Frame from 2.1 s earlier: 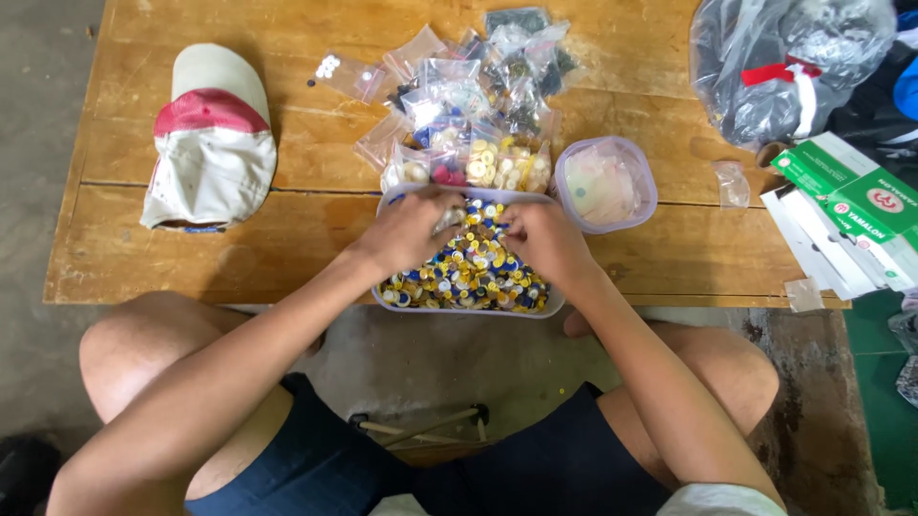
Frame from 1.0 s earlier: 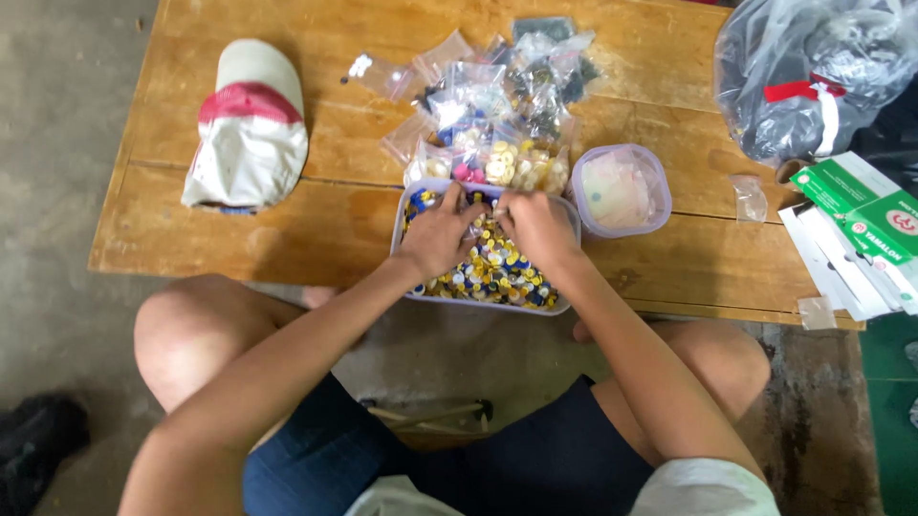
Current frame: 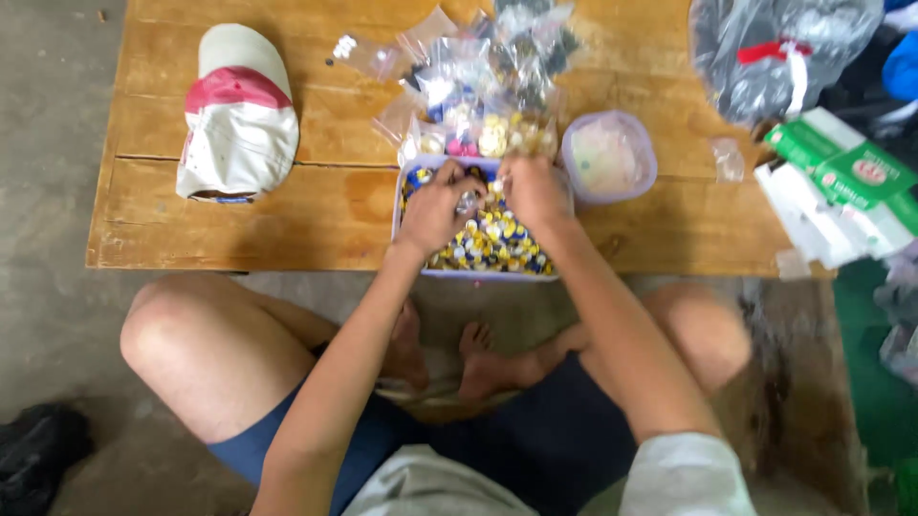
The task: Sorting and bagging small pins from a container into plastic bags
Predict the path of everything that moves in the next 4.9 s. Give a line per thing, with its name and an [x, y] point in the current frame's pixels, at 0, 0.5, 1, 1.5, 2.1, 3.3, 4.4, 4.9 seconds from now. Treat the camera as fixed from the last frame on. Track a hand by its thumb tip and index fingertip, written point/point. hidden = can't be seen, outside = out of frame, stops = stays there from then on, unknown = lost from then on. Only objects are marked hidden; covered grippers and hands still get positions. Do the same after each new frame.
small clear zip bag of white buttons: [466, 204] [478, 206] [450, 205] [452, 226] [463, 265] [454, 252] [457, 262] [463, 260]
left hand: [475, 210]/[486, 194] [487, 212]/[491, 202] [467, 203]/[468, 200] [471, 227]/[483, 223] [478, 262]/[487, 260] [480, 255]/[489, 235] [474, 279]/[479, 212] [479, 268]/[482, 228]
right hand: [506, 184]/[502, 183] [514, 198]/[516, 188] [497, 196]/[483, 188] [504, 218]/[503, 220] [526, 232]/[518, 214] [495, 252]/[488, 237] [465, 282]/[457, 268] [481, 263]/[469, 241]

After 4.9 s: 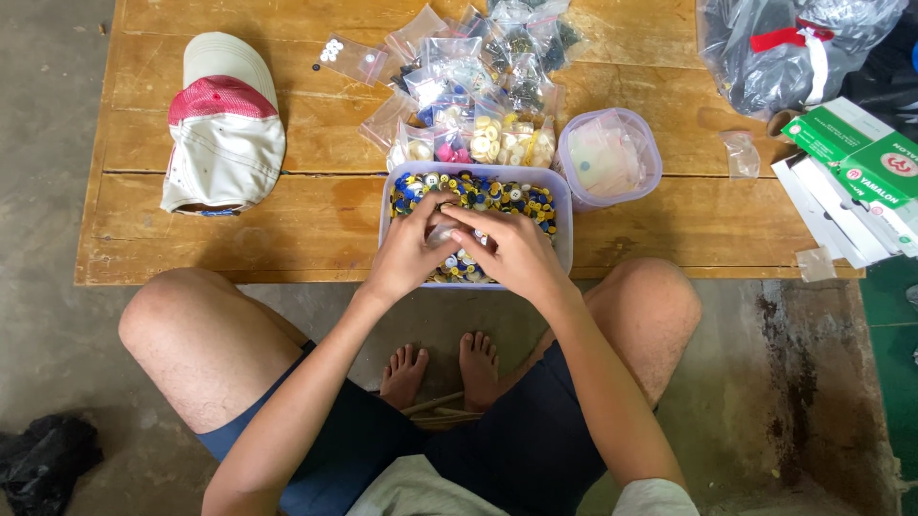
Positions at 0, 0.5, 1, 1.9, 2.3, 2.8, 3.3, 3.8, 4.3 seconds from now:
small clear zip bag of white buttons: [443, 234] [449, 245] [444, 231] [431, 208] [425, 205] [437, 216] [453, 238] [445, 231] [440, 226]
left hand: [460, 241]/[461, 200] [462, 252]/[476, 198] [459, 236]/[464, 214] [445, 206]/[442, 183] [445, 202]/[432, 168] [454, 215]/[452, 195] [465, 254]/[473, 224] [459, 242]/[468, 220] [468, 238]/[470, 210]
right hand: [461, 235]/[447, 213] [454, 236]/[444, 230] [460, 223]/[450, 219] [472, 229]/[483, 210] [484, 226]/[474, 199] [485, 224]/[473, 212] [481, 232]/[481, 225] [481, 232]/[475, 222] [477, 233]/[473, 228]

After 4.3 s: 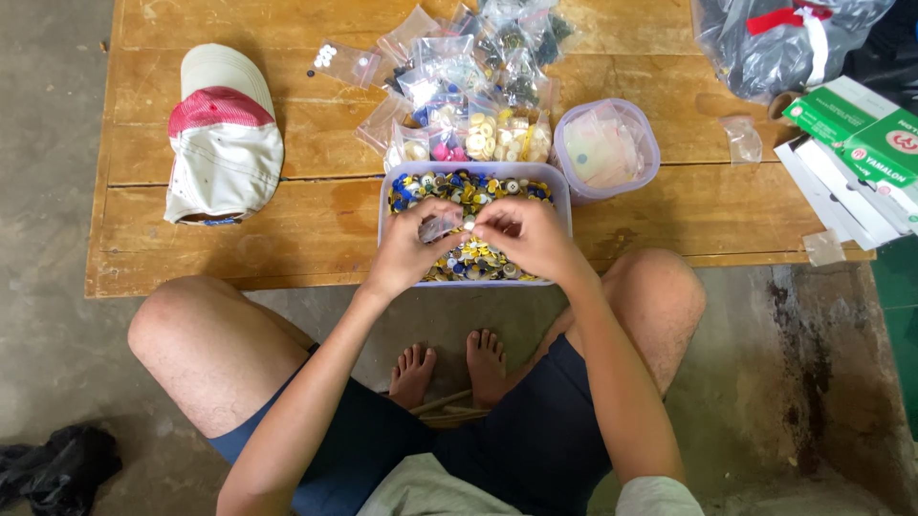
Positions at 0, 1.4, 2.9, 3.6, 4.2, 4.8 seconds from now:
left hand: [466, 237]/[466, 210] [452, 219]/[442, 186] [457, 229]/[445, 195] [452, 227]/[447, 192] [461, 238]/[456, 200] [457, 236]/[456, 202]
right hand: [474, 232]/[470, 227] [506, 213]/[498, 206] [493, 207]/[492, 206] [471, 217]/[460, 201] [475, 212]/[460, 204] [480, 218]/[457, 200]

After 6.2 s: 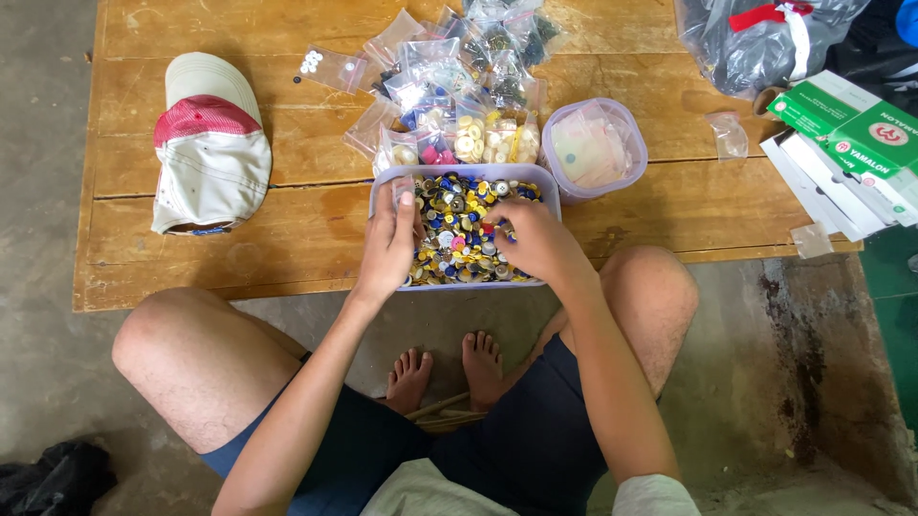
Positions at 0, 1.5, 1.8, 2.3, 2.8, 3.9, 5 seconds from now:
small clear zip bag of white buttons: [406, 201] [433, 224] [421, 215] [405, 201] [420, 217] [403, 201] [426, 228]
left hand: [401, 194]/[410, 182] [448, 242]/[441, 202] [438, 225]/[434, 196] [378, 193]/[408, 174] [437, 214]/[443, 189] [393, 192]/[414, 183] [448, 231]/[452, 208]
right hand: [499, 233]/[487, 222] [472, 209]/[469, 200] [479, 190]/[465, 176] [488, 231]/[485, 223] [490, 207]/[485, 198] [465, 224]/[461, 222] [451, 214]/[451, 208]

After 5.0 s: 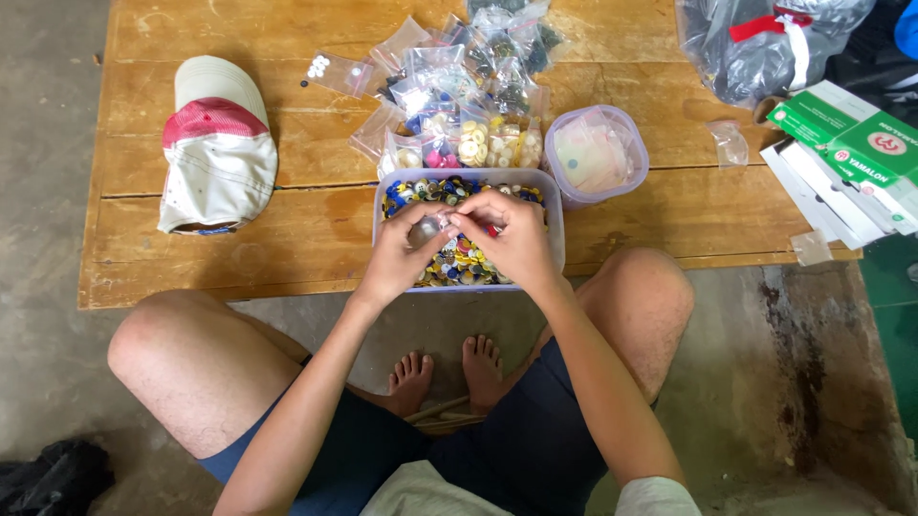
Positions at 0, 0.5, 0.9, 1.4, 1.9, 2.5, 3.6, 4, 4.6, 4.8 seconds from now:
small clear zip bag of white buttons: [430, 229] [391, 212] [374, 204] [391, 204] [417, 215] [411, 216] [416, 218] [427, 227] [428, 218] [411, 205]
left hand: [452, 233]/[456, 209] [374, 196]/[392, 185] [363, 191]/[362, 175] [405, 202]/[401, 183] [441, 221]/[441, 204] [439, 218]/[437, 200] [445, 223]/[442, 205] [453, 236]/[449, 215] [439, 219]/[449, 203] [418, 202]/[426, 189]
right hand: [456, 216]/[455, 209] [469, 217]/[460, 207] [415, 240]/[416, 224] [432, 215]/[437, 202] [448, 223]/[451, 195] [459, 223]/[454, 197] [462, 217]/[454, 200] [450, 218]/[445, 207] [468, 199]/[457, 185] [467, 243]/[460, 242]

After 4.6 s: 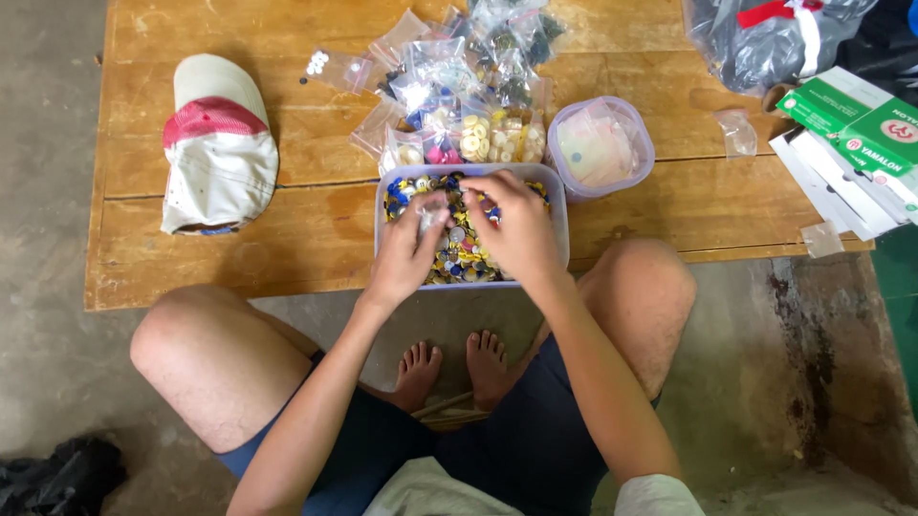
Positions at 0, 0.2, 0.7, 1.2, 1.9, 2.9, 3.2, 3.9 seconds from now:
small clear zip bag of white buttons: [430, 215] [413, 202] [388, 202] [390, 205] [379, 198] [420, 205] stops
left hand: [441, 216]/[451, 199] [420, 199]/[429, 186] [409, 193]/[392, 191] [389, 188]/[394, 187] [372, 181]/[387, 188] [445, 217]/[442, 210] [440, 216]/[440, 206] [447, 217]/[444, 196]
right hand: [471, 195]/[459, 182] [470, 239]/[464, 239] [443, 242]/[438, 231] [419, 284]/[426, 273] [404, 283]/[417, 273] [458, 225]/[448, 208] [460, 222]/[451, 204] [468, 203]/[459, 190]

